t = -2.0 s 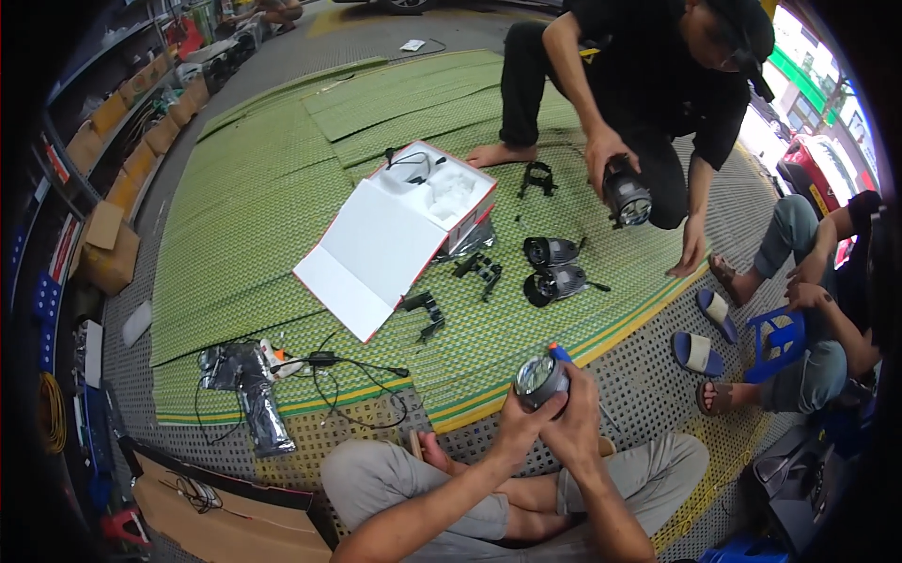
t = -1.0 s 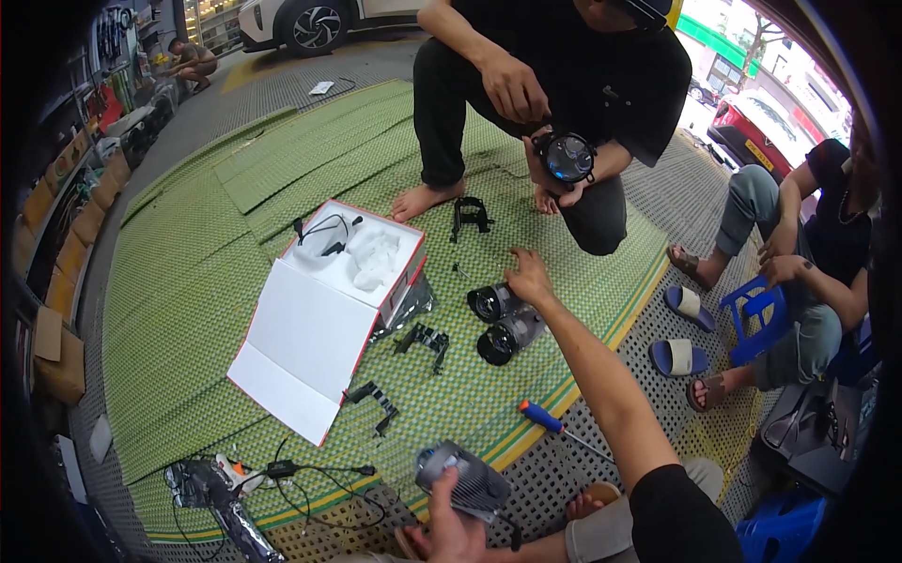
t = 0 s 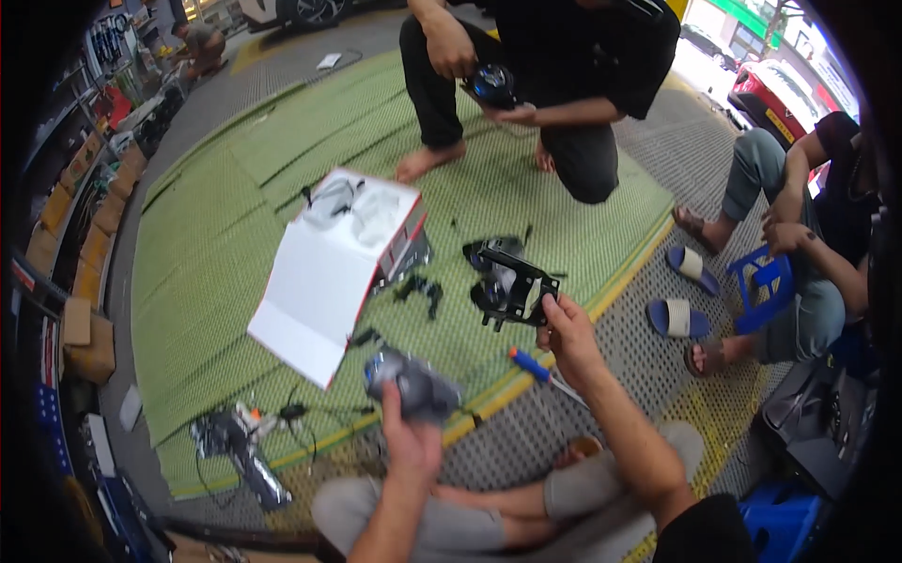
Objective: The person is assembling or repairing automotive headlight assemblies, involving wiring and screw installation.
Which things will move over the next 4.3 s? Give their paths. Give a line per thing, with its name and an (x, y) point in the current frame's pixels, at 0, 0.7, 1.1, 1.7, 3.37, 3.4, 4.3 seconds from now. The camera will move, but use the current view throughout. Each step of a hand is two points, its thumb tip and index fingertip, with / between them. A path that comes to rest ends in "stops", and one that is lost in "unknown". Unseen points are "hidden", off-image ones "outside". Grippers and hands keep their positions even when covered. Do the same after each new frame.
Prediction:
grey projector headlight lamp: (411, 386) (448, 451) (509, 478) (526, 497) (526, 480) (524, 480) (494, 473)
black mounting bracket: (517, 290) (585, 475) (585, 493) (577, 513) (555, 511) (552, 511) (520, 491)
left hand: (383, 381)/(407, 360) (402, 457)/(434, 415) (485, 496)/(476, 442) (540, 548)/(488, 455) (520, 480)/(511, 447) (520, 480)/(510, 448) (452, 481)/(467, 445)
right hand: (550, 297)/(538, 304) (589, 478)/(580, 473) (570, 513)/(563, 509) (560, 528)/(585, 497) (550, 500)/(544, 459) (550, 500)/(545, 459) (490, 515)/(540, 456)

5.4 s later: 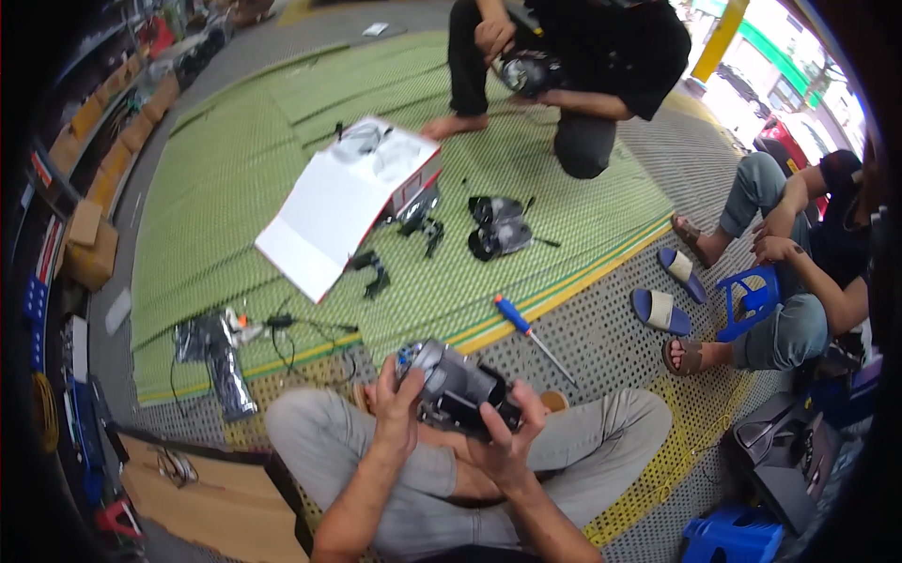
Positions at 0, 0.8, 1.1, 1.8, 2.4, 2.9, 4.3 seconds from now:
grey projector headlight lamp: (444, 381) (451, 391) (443, 389) (425, 395) (414, 395) (388, 395) (373, 391)
black mounting bracket: (472, 403) (497, 411) (495, 404) (448, 416) (436, 422) (415, 426) (415, 405)
left hand: (415, 372)/(412, 354) (402, 374)/(424, 369) (403, 381)/(412, 364) (373, 407)/(405, 347) (389, 427)/(432, 371) (349, 435)/(408, 366) (369, 405)/(384, 397)
right hand: (471, 421)/(485, 409) (473, 444)/(513, 383) (473, 440)/(513, 383) (429, 434)/(452, 428) (421, 436)/(424, 449) (399, 447)/(400, 457) (508, 183)/(509, 179)

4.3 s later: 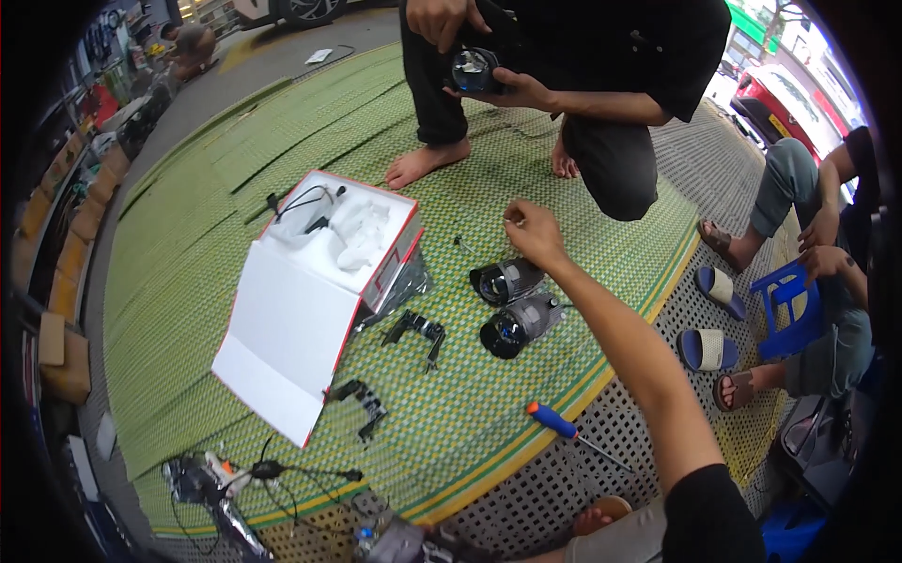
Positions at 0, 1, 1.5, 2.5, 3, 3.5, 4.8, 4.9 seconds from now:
grey projector headlight lamp: (395, 540) outside outside outside outside outside outside outside
black mounting bracket: (448, 546) outside outside outside outside outside outside outside
small silver screw: (509, 221) outside outside outside outside outside hidden hidden
left hand: outside/(408, 538) outside/(453, 545) outside outside outside outside outside outside
right hand: (509, 225)/(509, 218) outside outside outside outside outside outside outside

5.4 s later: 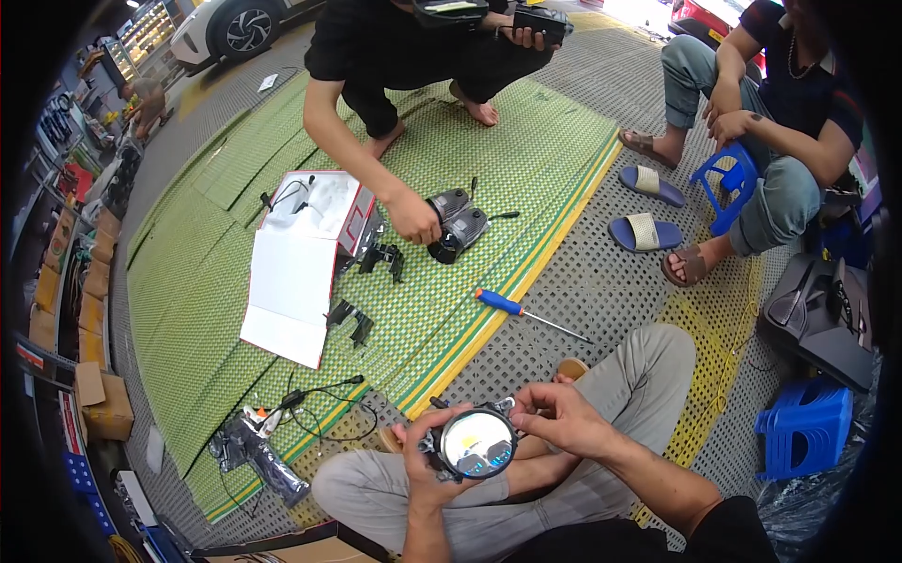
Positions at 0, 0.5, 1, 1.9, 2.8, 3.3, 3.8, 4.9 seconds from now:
grey projector headlight lamp: (475, 442) (479, 433) (522, 422) (526, 423) (523, 439) (534, 436) (528, 441) (522, 444)
black mounting bracket: (503, 417) (442, 440) (474, 437) (523, 429) (521, 443) (530, 441) (531, 450) hidden
left hand: (496, 469)/(437, 414) (498, 460)/(449, 408) (532, 442)/(488, 403) (529, 443)/(504, 408) (533, 461)/(508, 424) (537, 461)/(512, 424) (532, 453)/(514, 428) (535, 455)/(513, 434)
right hand: (511, 421)/(511, 419) (515, 385)/(517, 387) (446, 186)/(447, 184) (524, 260)/(516, 269) (541, 398)/(537, 403) (552, 399)/(551, 400) (537, 445)/(524, 440) (533, 451)/(524, 443)

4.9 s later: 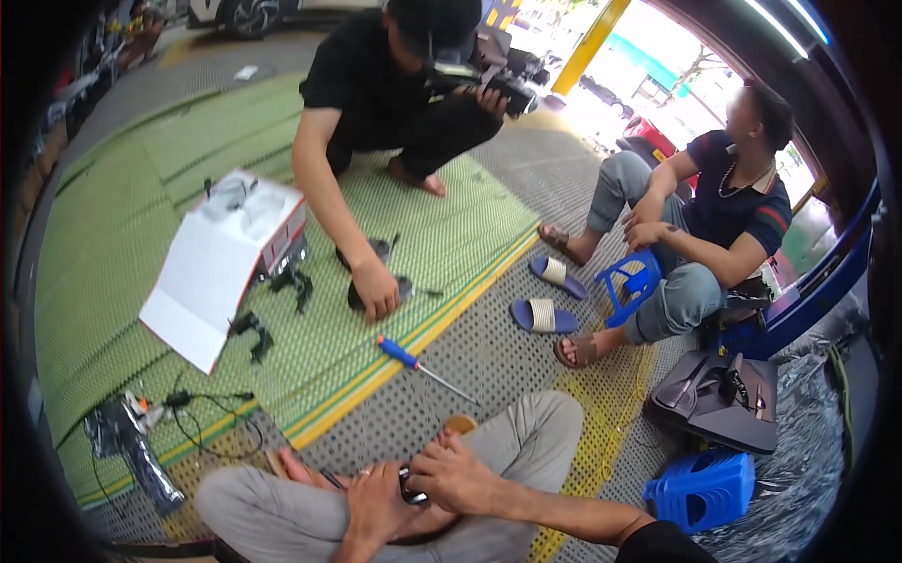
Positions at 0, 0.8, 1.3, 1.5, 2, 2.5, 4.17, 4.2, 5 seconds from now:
grey projector headlight lamp: (411, 486) (407, 481) (404, 481) (404, 485) (407, 485) (419, 478) (391, 488) (389, 488) (400, 487)
blue and orange screwdriver: (419, 366) (419, 366) (419, 366) (419, 366) (419, 366) (414, 360) (423, 430) (426, 436) (408, 454)
left hand: (425, 498)/(403, 474) (423, 492)/(403, 466) (423, 489)/(400, 461) (424, 495)/(399, 467) (427, 494)/(397, 463) (412, 492)/(400, 467) stops
right hand: (425, 492)/(416, 483) (419, 494)/(407, 473) (409, 484)/(409, 472) (407, 486)/(403, 471) (411, 479)/(414, 467) (400, 358)/(408, 339) (419, 466)/(402, 403) (409, 471)/(406, 405) (422, 519)/(372, 387)

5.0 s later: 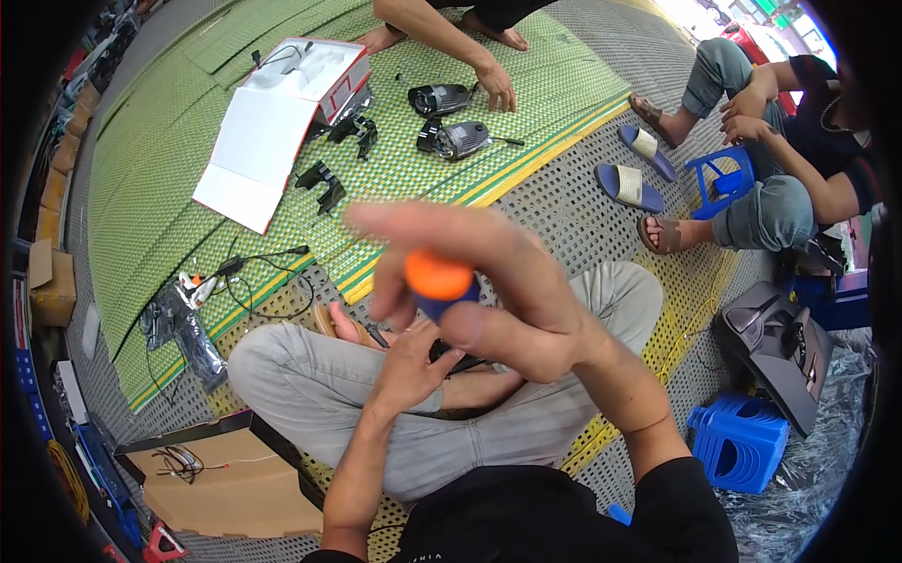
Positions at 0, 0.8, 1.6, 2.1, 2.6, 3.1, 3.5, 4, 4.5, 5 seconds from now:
grey projector headlight lamp: (451, 353) hidden (451, 355) (466, 365) (454, 358) (467, 355) (466, 359) (456, 356) (366, 306) (372, 312)
blue and orange screwdriver: (444, 293) (432, 285) (471, 303) (491, 312) (485, 297) (459, 318) (471, 328) (488, 343) (628, 321) (614, 329)
left hand: (461, 356)/(455, 320) (468, 346)/(465, 310) (459, 354)/(458, 322) (465, 356)/(462, 328) (468, 360)/(457, 330) (471, 362)/(460, 312) (480, 365)/(465, 315) (473, 368)/(453, 313) (330, 320)/(376, 278) (337, 329)/(378, 286)
right hand: (445, 392)/(398, 186) (452, 354)/(361, 259) (424, 343)/(419, 252) (441, 351)/(464, 257) (425, 327)/(410, 224) (435, 349)/(392, 225) (452, 354)/(415, 236) (483, 362)/(474, 238) (739, 347)/(757, 299) (727, 366)/(757, 305)

